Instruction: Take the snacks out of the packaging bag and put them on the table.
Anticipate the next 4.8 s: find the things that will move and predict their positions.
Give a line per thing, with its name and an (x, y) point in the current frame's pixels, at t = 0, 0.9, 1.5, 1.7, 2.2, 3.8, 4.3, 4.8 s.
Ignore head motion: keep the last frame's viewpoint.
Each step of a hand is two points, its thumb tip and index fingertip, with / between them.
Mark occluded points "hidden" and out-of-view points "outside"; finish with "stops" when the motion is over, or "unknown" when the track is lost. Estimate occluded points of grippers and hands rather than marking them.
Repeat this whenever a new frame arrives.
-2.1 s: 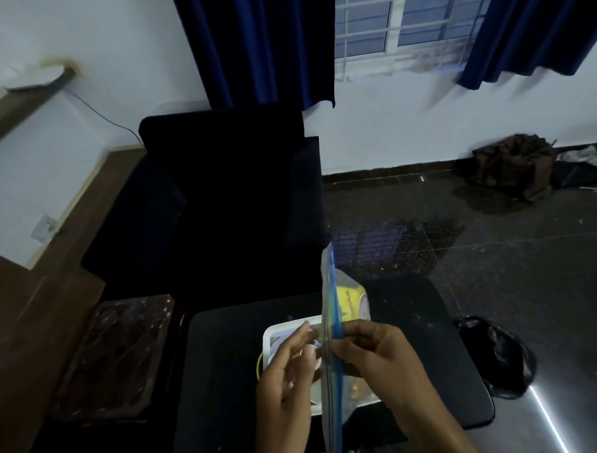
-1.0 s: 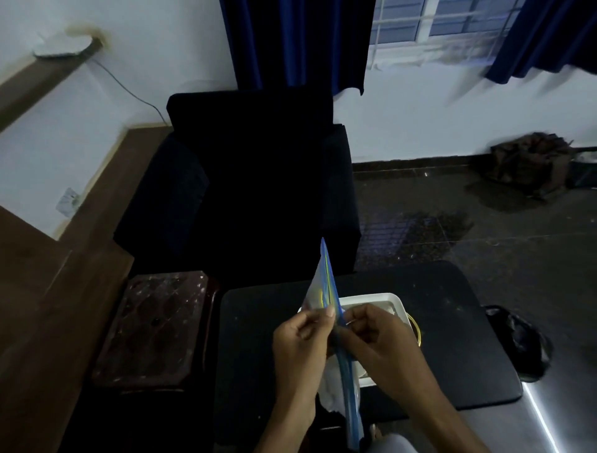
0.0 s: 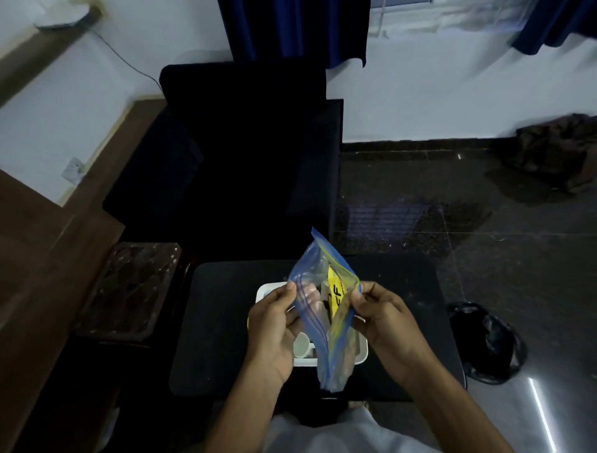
clear zip bag with blue seal: (326, 310) (302, 304) (270, 301) (265, 295) (272, 296) hidden hidden (326, 311)
yellow Zoff soya chunks packet: (336, 294) (321, 289) (268, 290) (262, 283) (267, 306) (435, 287) (428, 301) (422, 312)
brown Haldiram's mixture packet: hidden (305, 290) (264, 275) (258, 275) (263, 284) hidden hidden (344, 295)
left hand: (296, 286)/(307, 286) (264, 268)/(289, 272) (230, 261)/(256, 252) (228, 267)/(253, 261) (238, 264)/(262, 261) unknown
right hand: (348, 293)/(346, 298) (336, 280)/(335, 288) (283, 253)/(282, 237) (297, 225)/(294, 221) (291, 288)/(270, 289) (455, 277)/(461, 298) unknown

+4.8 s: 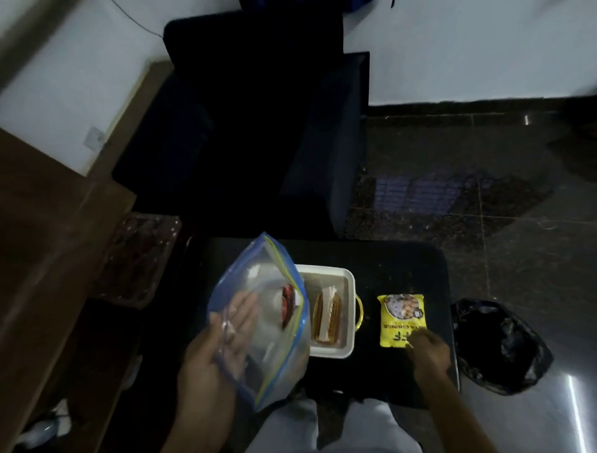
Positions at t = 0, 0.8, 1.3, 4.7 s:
clear zip bag with blue seal: (261, 322) (218, 337) (211, 330) (168, 320)
brown Haldiram's mixture packet: (287, 305) (304, 304) (303, 305) (400, 288)
green snack packet: hidden (200, 362) hidden (186, 334)
left hand: (222, 308)/(250, 296) (188, 293)/(208, 299) (188, 289)/(208, 299) (143, 300)/(168, 293)
right hand: (410, 333)/(406, 334) (265, 299)/(266, 286) (233, 301)/(230, 291) (189, 319)/(195, 308)

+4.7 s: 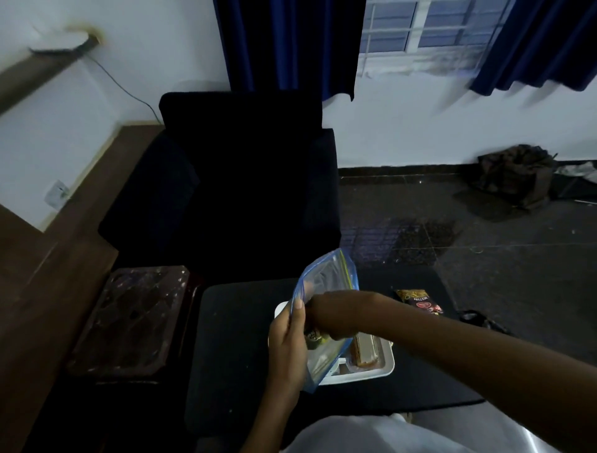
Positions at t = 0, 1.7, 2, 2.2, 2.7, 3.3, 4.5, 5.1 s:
clear zip bag with blue seal: (326, 313) hidden hidden hidden hidden (390, 311) (386, 308) (467, 323)
green snack packet: (317, 338) hidden hidden hidden (419, 347) stops

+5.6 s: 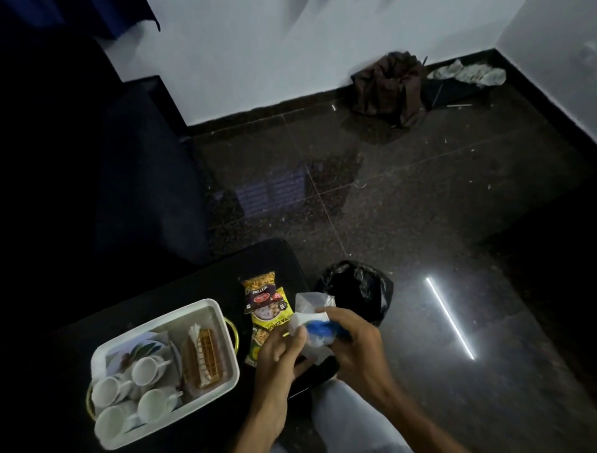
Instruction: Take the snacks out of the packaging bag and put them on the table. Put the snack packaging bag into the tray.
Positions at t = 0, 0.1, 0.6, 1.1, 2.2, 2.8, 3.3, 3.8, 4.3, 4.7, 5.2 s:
clear zip bag with blue seal: (314, 325) (326, 315) (351, 284) (347, 294) hidden hidden hidden hidden hidden hidden hidden
brown Haldiram's mixture packet: (260, 291) (260, 291) (260, 291) (260, 291) (258, 289) (228, 280) (160, 295) (107, 328) (107, 341) (108, 344) (103, 346)
left hand: (307, 328)/(306, 321) (328, 323)/(321, 319) (351, 294)/(346, 288) (350, 302)/(342, 291) (250, 297)/(247, 282) (213, 292)/(201, 272) (151, 309)/(145, 303) (90, 348)/(84, 344) (88, 356)/(85, 353) (87, 359)/(83, 353) (133, 351)/(118, 327)
right hand: (324, 336)/(318, 313) (336, 328)/(331, 302) (363, 311)/(359, 289) (358, 310)/(357, 289) (257, 290)/(268, 288) (232, 281)/(223, 265) (158, 299)/(177, 262) (112, 339)/(120, 322) (110, 350)/(121, 336) (114, 350)/(124, 333) (146, 347)/(166, 312)

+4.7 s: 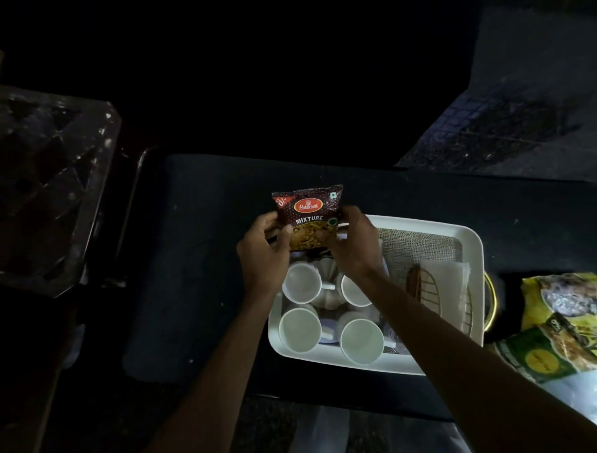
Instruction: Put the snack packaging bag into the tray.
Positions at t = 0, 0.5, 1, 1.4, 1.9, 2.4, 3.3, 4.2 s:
green snack packet: (546, 351) (546, 351) (546, 351) (555, 354) (585, 358) (523, 260) (371, 214) (368, 222)
left hand: (286, 225)/(278, 213) (457, 282)/(424, 219) (586, 352)/(579, 312) (555, 353)/(531, 309) (577, 356)/(568, 326) (522, 274)/(500, 249) (367, 227)/(354, 213) (520, 282)/(501, 245)
right hand: (321, 232)/(335, 214) (428, 272)/(478, 231) (573, 355)/outside (571, 375)/(570, 371) outside (560, 279)/(563, 253) (385, 222)/(395, 211) (543, 279)/(580, 256)

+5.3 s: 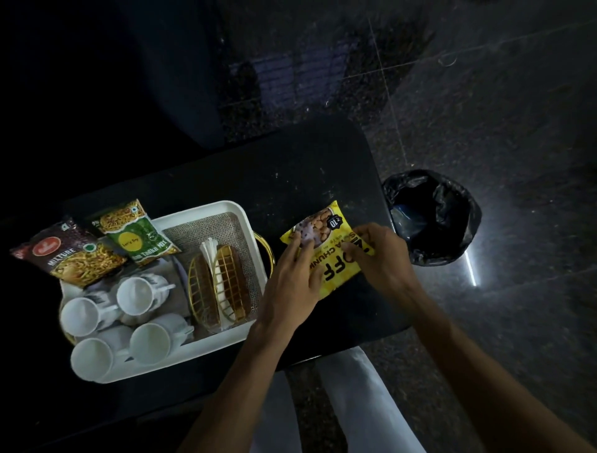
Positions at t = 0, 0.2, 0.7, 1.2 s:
yellow Zoff soya chunks packet: (328, 248) (322, 241) (288, 201) (189, 184)
left hand: (323, 263)/(312, 232) (307, 256)/(294, 220) (271, 217)/(264, 198) (159, 204)/(150, 197)
right hand: (343, 243)/(350, 239) (334, 237)/(334, 225) (289, 212)/(307, 155) (198, 197)/(216, 181)

